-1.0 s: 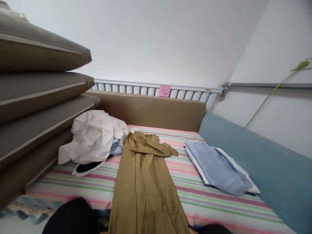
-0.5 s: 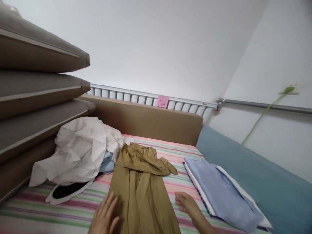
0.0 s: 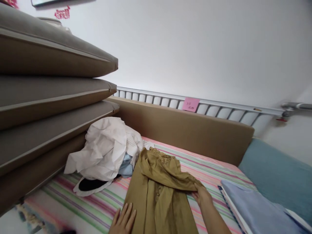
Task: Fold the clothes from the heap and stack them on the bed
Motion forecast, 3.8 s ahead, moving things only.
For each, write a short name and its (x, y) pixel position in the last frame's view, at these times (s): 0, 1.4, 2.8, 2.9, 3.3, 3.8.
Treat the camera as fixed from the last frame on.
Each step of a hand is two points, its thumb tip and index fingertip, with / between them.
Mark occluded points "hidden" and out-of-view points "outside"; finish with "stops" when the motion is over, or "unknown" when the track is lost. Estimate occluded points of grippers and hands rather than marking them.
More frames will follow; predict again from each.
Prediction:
olive-brown dress: (161, 196) (158, 202) outside outside outside (158, 209)
left hand: (133, 230)/(136, 210) (134, 233)/(137, 211) outside outside outside (123, 221)/(125, 211)

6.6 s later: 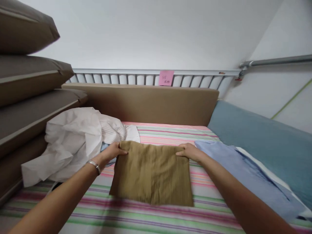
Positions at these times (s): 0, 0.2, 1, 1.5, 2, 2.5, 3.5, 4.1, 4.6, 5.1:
olive-brown dress: (153, 173) (157, 149) (152, 195) (150, 194) (149, 192) (151, 195) (150, 193) (150, 198) (148, 206) outside
right hand: (177, 154)/(179, 154) (194, 157)/(189, 155) (187, 205)/(184, 195) (191, 203)/(184, 192) (165, 213)/(159, 210) (162, 187)/(163, 176) (188, 208)/(189, 197) outside/(166, 222) (152, 223)/(156, 225) outside

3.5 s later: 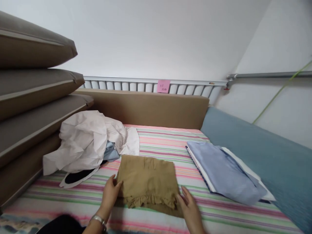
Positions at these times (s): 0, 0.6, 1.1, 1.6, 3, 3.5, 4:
olive-brown dress: (148, 182) (147, 184) (145, 189) (149, 215) (223, 204) (227, 169) (224, 170)
left hand: (121, 179)/(116, 174) (124, 188)/(122, 190) unknown
right hand: (177, 193)/(180, 186) (165, 207)/(159, 203) (149, 200)/(152, 204) (169, 231)/(171, 219) (262, 207)/(242, 187) (240, 161)/(240, 158) (239, 164)/(235, 161)

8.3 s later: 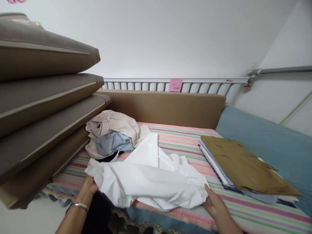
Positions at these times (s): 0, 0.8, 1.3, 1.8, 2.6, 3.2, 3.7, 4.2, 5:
white shirt: (149, 179) (148, 176) (146, 176) (146, 175) (147, 179) (148, 179) (152, 186) (155, 170) (158, 148)
left hand: (102, 161)/(107, 159) (114, 193)/(124, 185) (116, 184)/(122, 172) (129, 192)/(136, 185) (134, 192)/(132, 192) (109, 221)/(120, 202) (103, 191)/(108, 183) unknown
right hand: (202, 181)/(198, 179) (168, 205)/(164, 202) (169, 187)/(171, 192) (181, 186)/(175, 181) (181, 188)/(183, 194) (178, 184)/(181, 192) (209, 191)/(205, 188) unknown

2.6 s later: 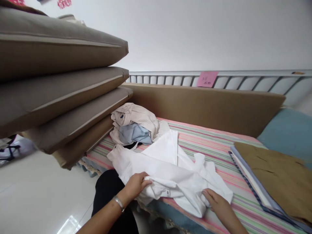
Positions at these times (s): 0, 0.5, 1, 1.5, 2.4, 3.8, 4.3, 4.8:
white shirt: (166, 172) (166, 172) (174, 179) (178, 165) (183, 144) (180, 175) (180, 171) (185, 172)
left hand: (152, 181)/(150, 180) (128, 197)/(138, 185) (127, 171)/(132, 166) unknown
right hand: (203, 190)/(205, 197) (199, 186)/(202, 194) (248, 203)/(240, 199) unknown

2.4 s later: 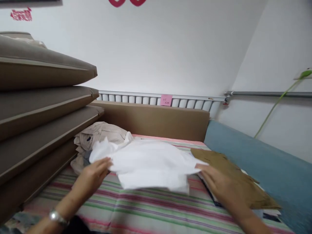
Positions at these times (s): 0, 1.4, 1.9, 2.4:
white shirt: (149, 164) (152, 197) (153, 192) (157, 192)
left hand: (109, 168)/(112, 163) (141, 209)/(143, 193) (123, 170)/(122, 163) (153, 191)/(154, 178)
right hand: (199, 179)/(193, 174) (213, 210)/(214, 213) unknown

